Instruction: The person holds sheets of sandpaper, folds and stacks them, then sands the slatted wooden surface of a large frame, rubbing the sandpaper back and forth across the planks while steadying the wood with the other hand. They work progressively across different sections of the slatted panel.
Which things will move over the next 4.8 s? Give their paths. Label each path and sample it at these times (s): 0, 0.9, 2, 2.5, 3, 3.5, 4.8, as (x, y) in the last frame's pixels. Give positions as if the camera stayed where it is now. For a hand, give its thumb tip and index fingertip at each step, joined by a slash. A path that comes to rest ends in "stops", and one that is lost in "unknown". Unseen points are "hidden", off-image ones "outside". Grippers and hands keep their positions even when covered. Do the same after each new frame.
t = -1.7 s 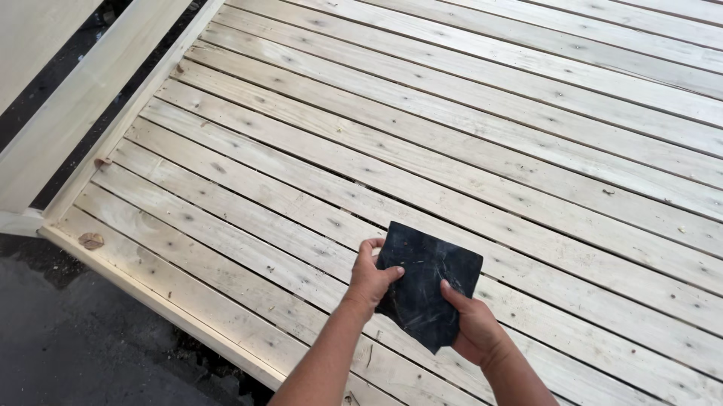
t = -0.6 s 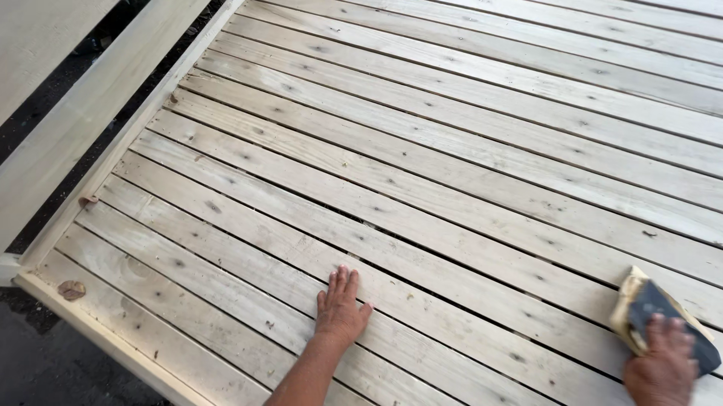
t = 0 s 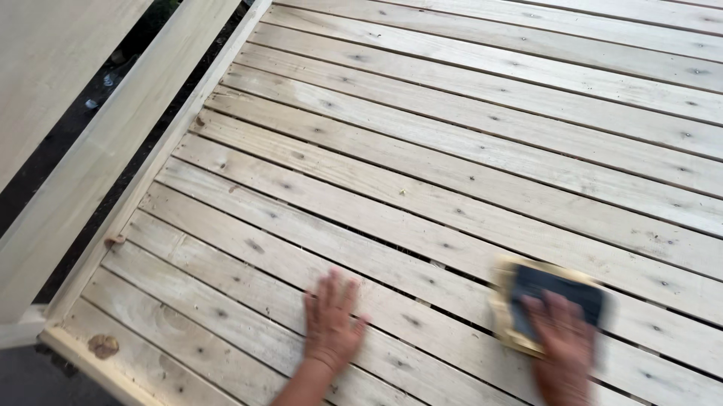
stack of black and tan sandpaper sheets: (550, 308) (648, 287) (478, 210) (479, 213) (475, 215) (481, 217) (429, 185)
left hand: (366, 316)/(351, 277) (348, 274)/(323, 238) (349, 250)/(334, 210) (335, 219)/(314, 181) (332, 218)/(314, 182) (331, 219)/(312, 182) (248, 153)/(243, 124)
right hand: (551, 331)/(531, 296) (602, 277)/(638, 253) (438, 225)/(454, 195) (437, 223)/(463, 202) (436, 224)/(462, 203) (440, 226)/(463, 207) (401, 195)/(419, 177)

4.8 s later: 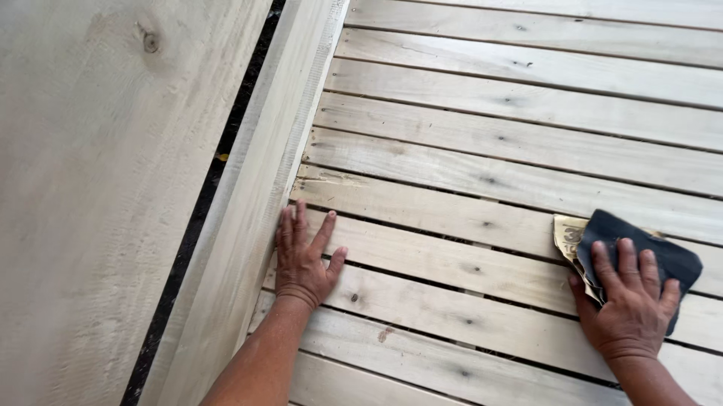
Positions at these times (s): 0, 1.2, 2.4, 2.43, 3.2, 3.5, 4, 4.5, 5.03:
stack of black and tan sandpaper sheets: (628, 266) (507, 285) (433, 203) (441, 203) (491, 224) (366, 179) (364, 168) (362, 183) (447, 195)
left hand: (347, 248)/(332, 209) (462, 234)/(457, 254) (368, 248)/(332, 215) (366, 248)/(328, 216) (363, 248)/(326, 217) (362, 248)/(326, 216) (365, 251)/(329, 221) (363, 253)/(330, 222) (362, 250)/(323, 218)
right hand: (578, 279)/(597, 250) (531, 283)/(503, 277) (443, 223)/(421, 188) (446, 222)/(420, 188) (468, 242)/(453, 204) (367, 208)/(346, 177) (359, 200)/(339, 167) (356, 216)/(338, 181) (446, 218)/(419, 192)

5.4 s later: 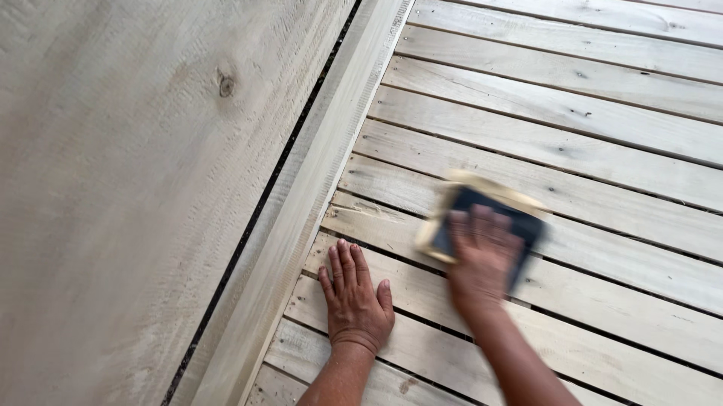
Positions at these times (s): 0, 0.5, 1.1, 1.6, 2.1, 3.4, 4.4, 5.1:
stack of black and tan sandpaper sheets: (485, 230) (571, 247) (598, 240) (474, 254) (436, 241) (428, 240) (437, 246) (449, 230)
right hand: (468, 258)/(469, 217) (534, 258)/(542, 213) (549, 239)/(581, 205) (451, 278)/(442, 236) (421, 266)/(405, 225) (413, 267)/(395, 229) (420, 270)/(397, 233) (429, 256)/(413, 221)

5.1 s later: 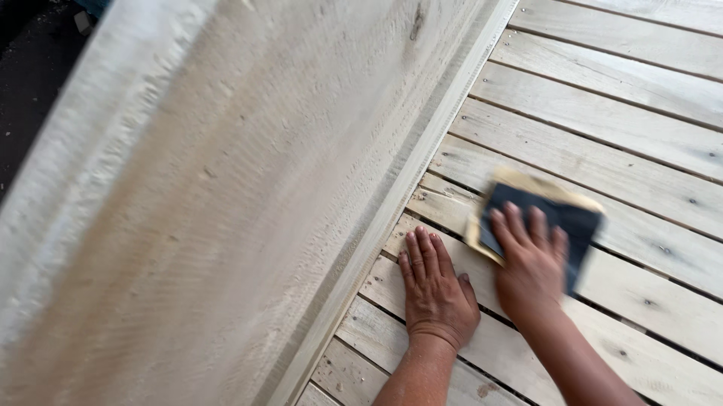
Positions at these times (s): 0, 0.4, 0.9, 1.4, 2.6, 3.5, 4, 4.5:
stack of black and tan sandpaper sheets: (537, 229) (561, 253) (524, 247) (558, 261) (504, 251) outside outside (660, 263)
left hand: (462, 272)/(429, 230) (462, 272)/(427, 229) (457, 272)/(425, 232) (433, 265)/(408, 225) (430, 268)/(408, 229) (430, 261)/(401, 221) (587, 301)/(549, 247) (574, 297)/(546, 246)
right hand: (507, 253)/(494, 213) (526, 276)/(511, 232) (495, 273)/(476, 226) (526, 289)/(509, 245) (481, 280)/(468, 237) outside outside (649, 296)/(647, 250)

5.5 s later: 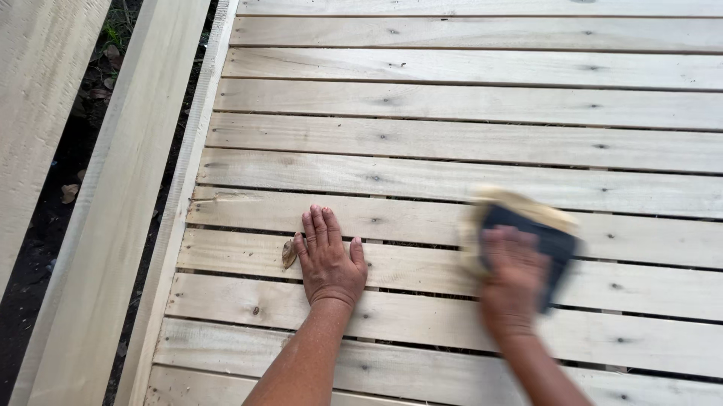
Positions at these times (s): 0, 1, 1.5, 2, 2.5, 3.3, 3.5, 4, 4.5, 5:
stack of black and tan sandpaper sheets: (522, 246) (590, 249) (524, 252) (326, 252) (351, 274) (381, 262) (299, 250) (369, 249) (398, 289) (372, 287)
left hand: (353, 240)/(322, 208) (268, 258)/(214, 256) (274, 264)/(245, 236) (266, 241)/(254, 220) (328, 270)/(342, 245) (380, 281)/(390, 245) (328, 267)/(323, 240) (379, 269)/(384, 237) (388, 309)/(403, 274) (366, 310)/(382, 273)
right hand: (500, 266)/(492, 234) (534, 250)/(541, 219) (481, 267)/(473, 234) (344, 247)/(330, 250) (379, 257)/(369, 253) (461, 288)/(495, 259) (460, 288)/(495, 260) (461, 288)/(496, 260) stops

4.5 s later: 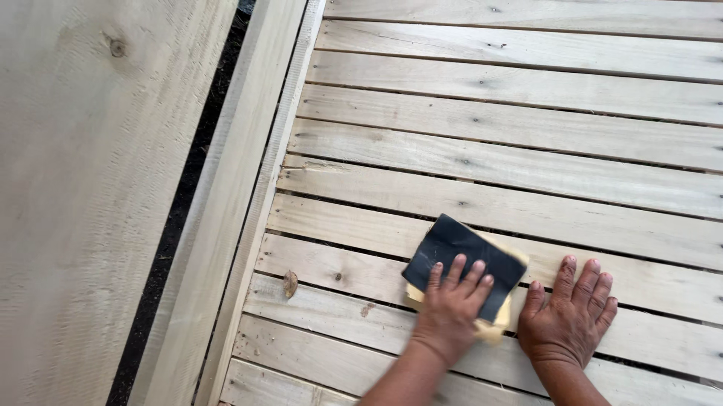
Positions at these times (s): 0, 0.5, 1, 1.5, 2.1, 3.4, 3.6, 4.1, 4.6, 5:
stack of black and tan sandpaper sheets: (465, 274) (437, 269) (424, 237) (336, 210) (358, 195) (522, 203) (457, 190) (519, 212) (622, 211) (441, 177)
left hand: (454, 293)/(473, 261) (430, 291)/(449, 257) (445, 258)/(447, 223) (371, 227)/(362, 186) (391, 216)/(381, 177) (522, 220)/(537, 184) (468, 213)/(489, 178) (516, 236)/(540, 198) (626, 230)/(637, 191) (483, 179)/(477, 143)
right hand: (536, 282)/(572, 258) (538, 283)/(574, 259) (537, 285)/(574, 260) (533, 288)/(571, 262) (533, 291)/(569, 265) (529, 296)/(566, 271) (527, 294)/(564, 268) (548, 305)/(574, 269) (670, 304)/(704, 277) (665, 309)/(703, 280)

